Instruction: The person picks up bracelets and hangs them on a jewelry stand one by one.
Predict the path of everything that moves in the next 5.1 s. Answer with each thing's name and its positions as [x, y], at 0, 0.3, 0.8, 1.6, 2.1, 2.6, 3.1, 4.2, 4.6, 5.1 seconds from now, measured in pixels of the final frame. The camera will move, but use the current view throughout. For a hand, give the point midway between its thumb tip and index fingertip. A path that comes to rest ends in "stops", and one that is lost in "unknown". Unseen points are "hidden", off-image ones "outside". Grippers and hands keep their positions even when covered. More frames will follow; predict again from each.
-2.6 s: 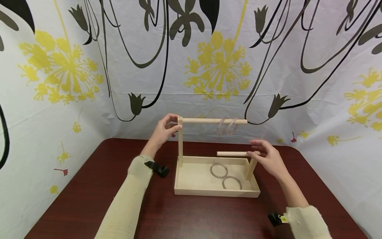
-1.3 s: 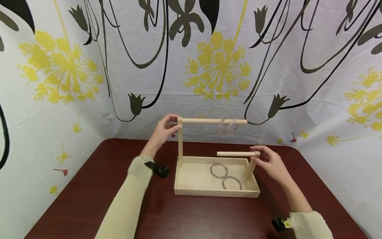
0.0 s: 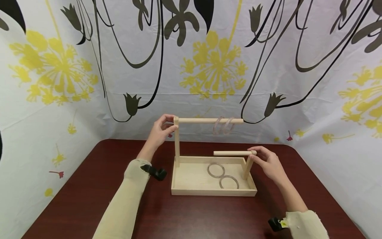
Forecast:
left hand: [180, 122] [181, 121] [180, 123] [181, 131] [185, 136] [192, 144] [200, 151] [216, 164] [220, 170] [219, 169]

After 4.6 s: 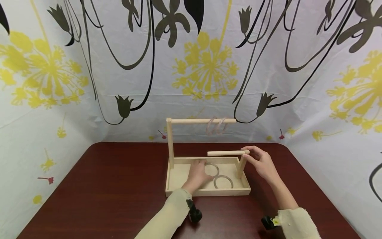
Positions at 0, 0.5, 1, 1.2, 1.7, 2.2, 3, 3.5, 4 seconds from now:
translucent gray bangle bracelet: [211, 171] [209, 172] [202, 163] [200, 159] [199, 153] [207, 153] [224, 154] [229, 156] [229, 157]
left hand: [214, 170] [213, 170] [204, 163] [202, 159] [199, 154] [208, 155] [224, 156] [230, 158] [231, 159]

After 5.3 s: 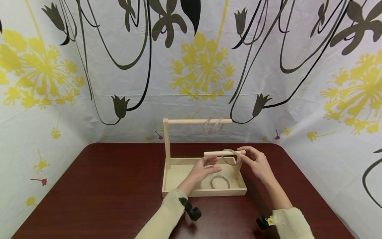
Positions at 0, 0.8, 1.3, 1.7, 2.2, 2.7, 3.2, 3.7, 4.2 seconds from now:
translucent gray bangle bracelet: [220, 183] [220, 183] [220, 183] [220, 183] [220, 183] [216, 182] [201, 167] [191, 159] [195, 155]
left hand: [222, 163] [221, 168] [221, 173] [221, 178] [221, 182] [218, 180] [201, 167] [191, 158] [194, 154]

